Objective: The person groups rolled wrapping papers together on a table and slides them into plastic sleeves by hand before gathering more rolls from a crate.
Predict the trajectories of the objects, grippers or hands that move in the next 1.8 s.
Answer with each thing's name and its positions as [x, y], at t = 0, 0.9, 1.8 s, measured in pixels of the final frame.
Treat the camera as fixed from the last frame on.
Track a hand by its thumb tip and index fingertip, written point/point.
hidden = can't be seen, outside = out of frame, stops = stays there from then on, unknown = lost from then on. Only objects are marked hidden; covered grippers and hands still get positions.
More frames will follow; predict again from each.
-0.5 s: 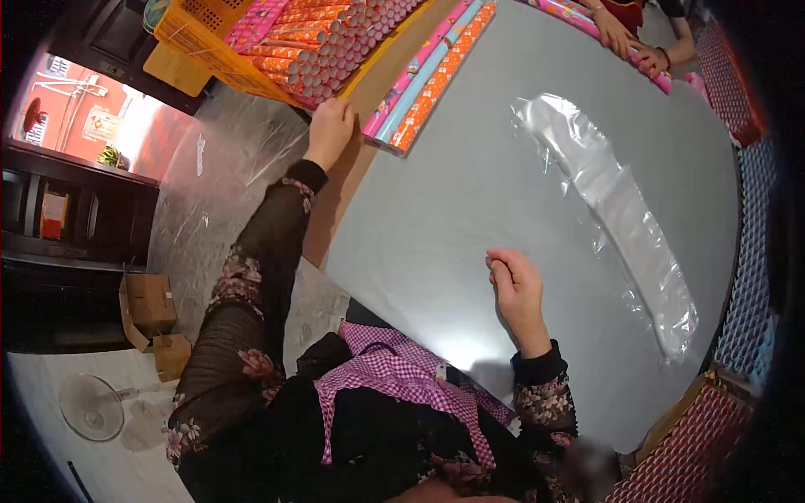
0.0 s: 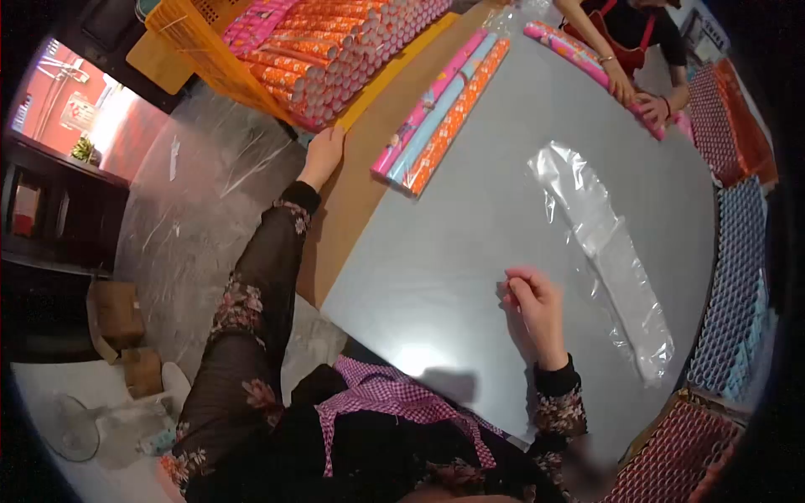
left hand: [340, 126]/[339, 133] [331, 125]/[327, 119] [332, 126]/[327, 119]
right hand: [513, 280]/[505, 273] [342, 96]/[346, 93] [339, 99]/[343, 98]

